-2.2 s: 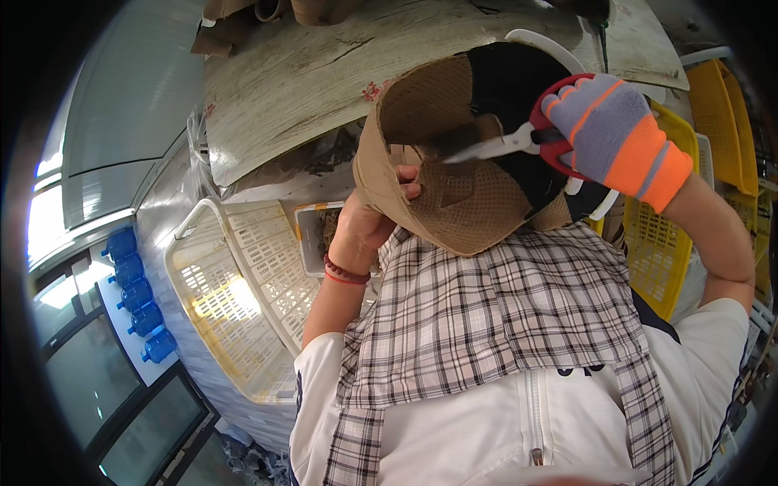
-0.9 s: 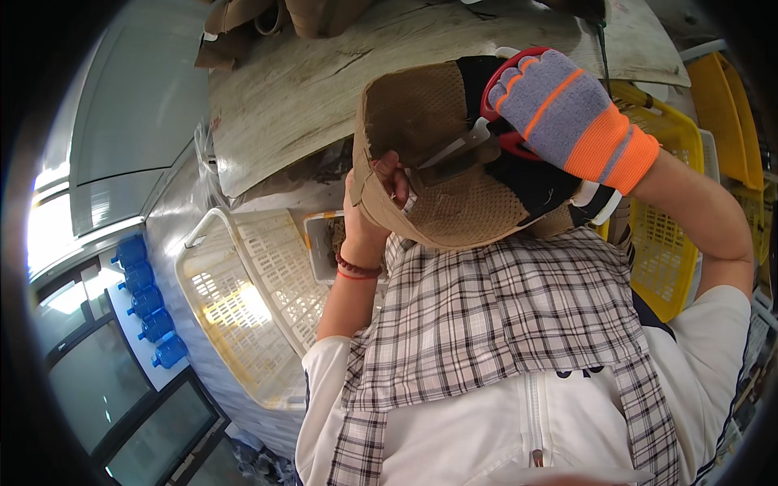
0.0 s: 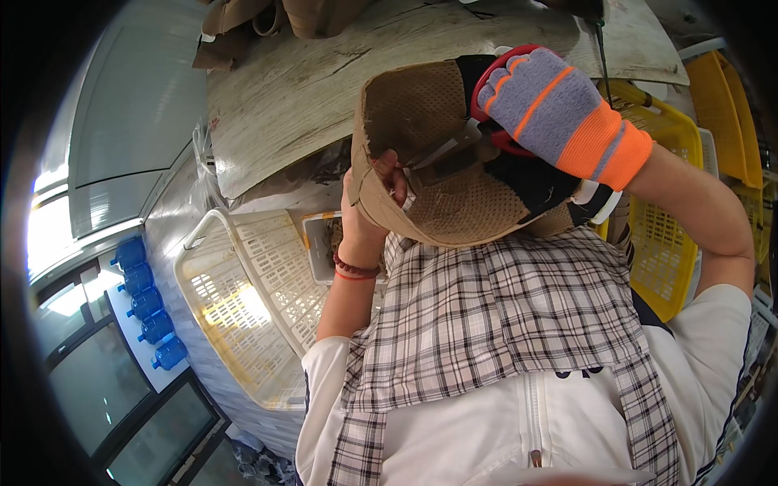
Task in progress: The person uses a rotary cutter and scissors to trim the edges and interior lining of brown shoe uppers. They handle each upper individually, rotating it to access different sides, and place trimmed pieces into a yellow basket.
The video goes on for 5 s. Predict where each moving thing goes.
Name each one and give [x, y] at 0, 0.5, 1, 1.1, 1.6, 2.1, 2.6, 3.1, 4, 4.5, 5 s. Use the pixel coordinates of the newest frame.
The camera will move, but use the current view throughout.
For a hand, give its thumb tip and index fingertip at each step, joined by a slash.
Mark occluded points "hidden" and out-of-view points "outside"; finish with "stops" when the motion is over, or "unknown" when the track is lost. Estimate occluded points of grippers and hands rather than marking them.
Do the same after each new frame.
red-handled scissors: [474, 131] [521, 130] [514, 151] [516, 162] [500, 165] [502, 166] [493, 166] [500, 152] [489, 131] [518, 133] [497, 129]
brown shoe upper with strap: [447, 152] [455, 160] [458, 166] [460, 167] [461, 166] [461, 166] [457, 165] [461, 164] [454, 156] stops
left hand: [387, 153]/[396, 167] [396, 181]/[405, 181] [415, 202]/[419, 185] [415, 201]/[418, 181] [415, 196]/[417, 181] [409, 194]/[413, 179] [405, 190]/[410, 180] [414, 194]/[416, 176] [374, 140]/[376, 143] [371, 139]/[381, 137] [373, 131]/[376, 137]
right hand: [507, 118]/[499, 96] [560, 138]/[553, 97] [542, 172]/[546, 123] [541, 187]/[549, 133] [517, 209]/[540, 146] [529, 206]/[546, 143] [521, 201]/[538, 147] [525, 188]/[553, 145] [527, 144]/[541, 138] [525, 145]/[562, 144] [529, 146]/[552, 145]

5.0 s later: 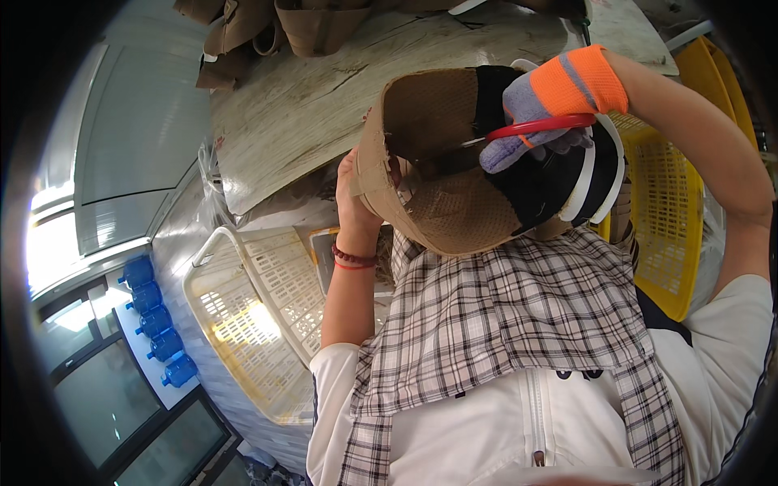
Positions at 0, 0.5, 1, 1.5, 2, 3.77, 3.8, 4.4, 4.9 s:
red-handled scissors: [492, 136] [503, 145] [626, 99] [543, 112] [628, 167] [718, 145] [719, 145] [712, 140] [709, 133]
brown shoe upper with strap: [452, 160] [449, 161] [556, 138] [547, 156] [584, 166] [678, 163] [679, 163] [677, 149] [671, 128]
nested stack of brown shoe uppers: [557, 225] [557, 225] [557, 225] [464, 180] [518, 178] stops
left hand: [374, 144]/[377, 150] [366, 155]/[379, 149] [479, 103]/[486, 70] [409, 148]/[411, 145] [451, 142]/[451, 117] [600, 85]/[634, 54] [603, 91]/[634, 61] [627, 129]/[623, 123] [637, 127]/[647, 128]
right hand: [524, 150]/[546, 148] [527, 184]/[542, 139] [556, 145]/[576, 101] [516, 165]/[514, 137] [577, 192]/[591, 161] [687, 152]/[688, 124] [696, 155]/[687, 125] [664, 128]/[675, 106] [674, 107]/[671, 90]

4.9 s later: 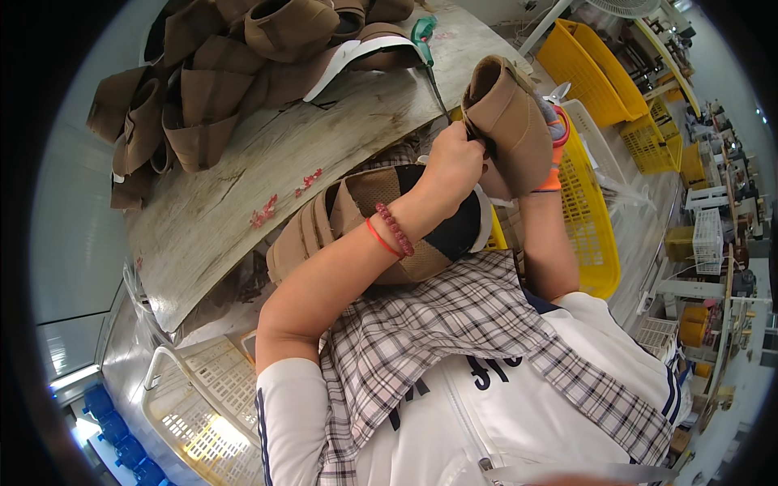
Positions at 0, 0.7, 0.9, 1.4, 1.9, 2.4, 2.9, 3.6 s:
red-handled scissors: [554, 109] [560, 105] [543, 105] [429, 152] [405, 167] [388, 195] [434, 147] [447, 128]
brown shoe upper with strap: [508, 128] [476, 125] [460, 133] [411, 217] [388, 221] [390, 223] [391, 203] [391, 203]
nested stack of brown shoe uppers: [346, 219] [346, 219] [346, 219] [328, 249] [326, 249] [330, 253] [332, 243] [332, 243]
left hand: [480, 143]/[491, 138] [473, 190]/[479, 143] [432, 214]/[441, 162] [261, 273]/[277, 268] [283, 276]/[288, 258] [296, 276]/[301, 259] [141, 189]/[122, 186] unknown
right hand: [512, 105]/[507, 92] [500, 96]/[506, 90] [489, 109]/[496, 100] [414, 201]/[411, 177] [389, 213]/[382, 208] [380, 218]/[371, 212] [423, 171]/[405, 172] [447, 170]/[433, 147]

